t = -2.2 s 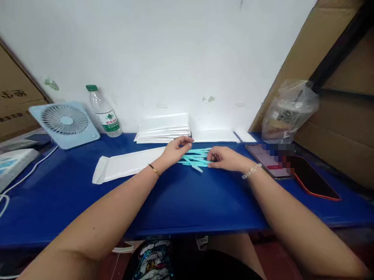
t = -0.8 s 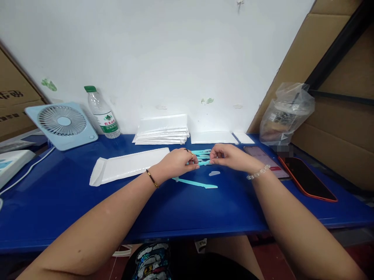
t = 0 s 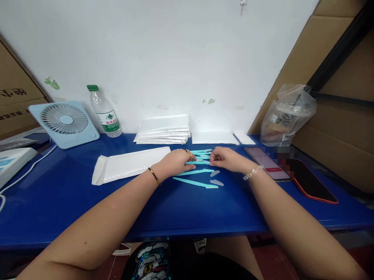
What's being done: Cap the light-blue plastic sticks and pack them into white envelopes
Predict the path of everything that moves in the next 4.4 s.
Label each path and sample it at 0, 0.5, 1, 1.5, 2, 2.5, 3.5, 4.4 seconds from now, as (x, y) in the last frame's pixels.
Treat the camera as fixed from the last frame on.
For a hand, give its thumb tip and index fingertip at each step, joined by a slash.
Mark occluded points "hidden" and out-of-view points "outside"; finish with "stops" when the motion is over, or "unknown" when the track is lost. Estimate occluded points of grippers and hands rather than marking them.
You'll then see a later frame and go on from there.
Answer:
left hand: (195, 167)/(196, 161) (189, 158)/(188, 159) (175, 165)/(173, 165) (195, 141)/(189, 136) (191, 163)/(186, 166) (188, 165)/(182, 167) (192, 161)/(190, 163) (189, 165)/(188, 165)
right hand: (211, 164)/(212, 164) (220, 162)/(221, 162) (211, 158)/(212, 159) (197, 159)/(196, 162) (210, 166)/(212, 171) (215, 166)/(216, 169) (218, 159)/(215, 157) (220, 157)/(219, 158)

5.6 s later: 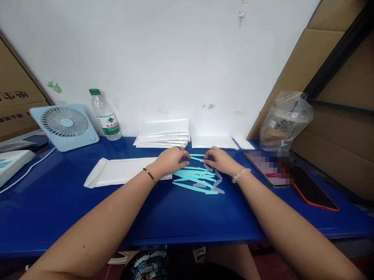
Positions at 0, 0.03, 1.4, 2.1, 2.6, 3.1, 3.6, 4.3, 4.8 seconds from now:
left hand: (189, 163)/(190, 159) (189, 163)/(191, 158) (187, 153)/(187, 159) (186, 151)/(187, 156) (188, 151)/(189, 157) (185, 156)/(187, 153) (191, 169)/(187, 168) (191, 160)/(189, 161) (194, 161)/(193, 159)
right hand: (205, 161)/(206, 161) (205, 161)/(206, 161) (212, 152)/(211, 154) (214, 145)/(212, 149) (212, 146)/(210, 150) (222, 166)/(221, 162) (221, 163)/(220, 164) (209, 157)/(208, 160) (204, 160)/(203, 162)

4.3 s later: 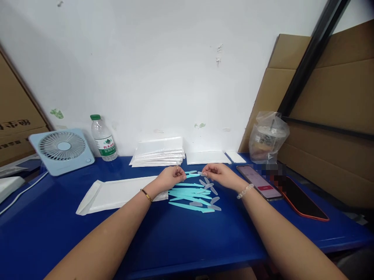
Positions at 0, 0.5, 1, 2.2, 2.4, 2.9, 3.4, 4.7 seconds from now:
left hand: (187, 178)/(185, 178) (190, 178)/(189, 176) (185, 184)/(184, 186) (189, 177)/(188, 174) (185, 178)/(187, 171) (190, 188)/(188, 188) (186, 179)/(183, 181) (188, 172)/(187, 175)
right hand: (203, 174)/(203, 176) (199, 177)/(199, 179) (204, 184)/(205, 183) (200, 175)/(200, 174) (209, 171)/(210, 172) (210, 174)/(212, 174) (209, 179)/(209, 178) (210, 171)/(209, 172)

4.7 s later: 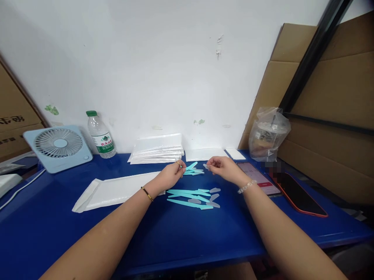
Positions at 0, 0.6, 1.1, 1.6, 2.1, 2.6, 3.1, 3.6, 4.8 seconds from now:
bunch of light-blue plastic sticks: (190, 185) (190, 185) (190, 185) (190, 185) (190, 185) (190, 185) (191, 174) (194, 180) (194, 180)
light-blue plastic stick: (188, 191) (188, 191) (188, 191) (192, 178) (188, 172) (189, 173) (190, 173) hidden hidden
left hand: (186, 169)/(185, 171) (191, 173)/(194, 179) (191, 181)/(191, 173) (190, 179)/(187, 182) (189, 169)/(187, 171) (190, 170)/(188, 171) (189, 179)/(188, 168) (191, 183)/(189, 179) (188, 175)/(185, 176)
right hand: (209, 167)/(208, 168) (207, 164)/(202, 165) (206, 167)/(201, 165) (211, 186)/(212, 185) (210, 155)/(210, 156) (201, 162)/(202, 163) (197, 180)/(192, 165) (209, 186)/(207, 183) (207, 163)/(210, 171)

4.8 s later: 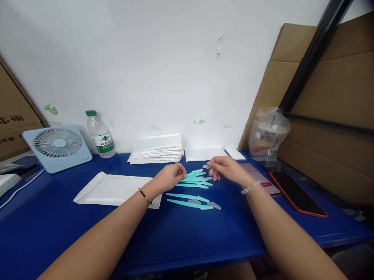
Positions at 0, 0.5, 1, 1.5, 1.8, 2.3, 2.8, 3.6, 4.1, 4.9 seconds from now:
light-blue plastic stick: (190, 205) (190, 205) (190, 205) (190, 205) (190, 205) (190, 205) (193, 205) (190, 192) (191, 191) (191, 189)
light-blue plastic stick: (189, 196) (189, 196) (193, 197) (188, 173) (186, 169) (187, 170) hidden hidden hidden hidden
translucent plastic cap: (194, 201) (194, 201) (194, 201) (194, 201) (194, 201) (194, 201) (194, 201) (209, 177) (206, 189) (207, 185)
translucent plastic cap: (214, 205) (214, 205) (212, 204) (204, 173) (204, 163) (199, 168) hidden hidden hidden hidden
left hand: (188, 176)/(185, 177) (188, 176)/(187, 176) (190, 200)/(187, 198) (184, 176)/(182, 177) (184, 172)/(181, 173) (186, 173)/(183, 174) (189, 207)/(189, 199) (177, 193)/(179, 195) (177, 193)/(180, 194) (177, 190)/(179, 192)
right hand: (207, 163)/(210, 171) (198, 172)/(200, 177) (217, 212)/(214, 203) (210, 171)/(206, 172) (206, 165)/(205, 163) (203, 170)/(201, 167) (204, 176)/(202, 174) (216, 181)/(212, 182) (214, 189)/(210, 192) (217, 186)/(214, 190)

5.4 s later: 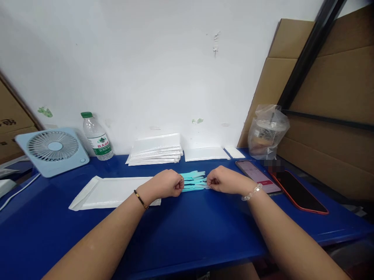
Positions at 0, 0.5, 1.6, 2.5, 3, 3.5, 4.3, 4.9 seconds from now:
white padded envelope: (115, 193) (115, 193) (115, 193) (115, 193) (115, 193) (115, 193) (163, 168) (170, 165)
bunch of light-blue plastic sticks: (194, 181) (194, 181) (183, 180) (204, 159) (189, 167) (198, 173) (209, 164) (204, 168)
left hand: (177, 191)/(179, 192) (178, 190)/(180, 192) (162, 190)/(165, 166) (169, 148)/(167, 139) (195, 156)/(195, 145) unknown
right hand: (214, 186)/(211, 190) (212, 186)/(209, 190) (198, 187)/(192, 180) (197, 164)/(198, 165) (181, 175)/(184, 180) (185, 169)/(187, 180) (195, 163)/(192, 163) (192, 171)/(194, 172)

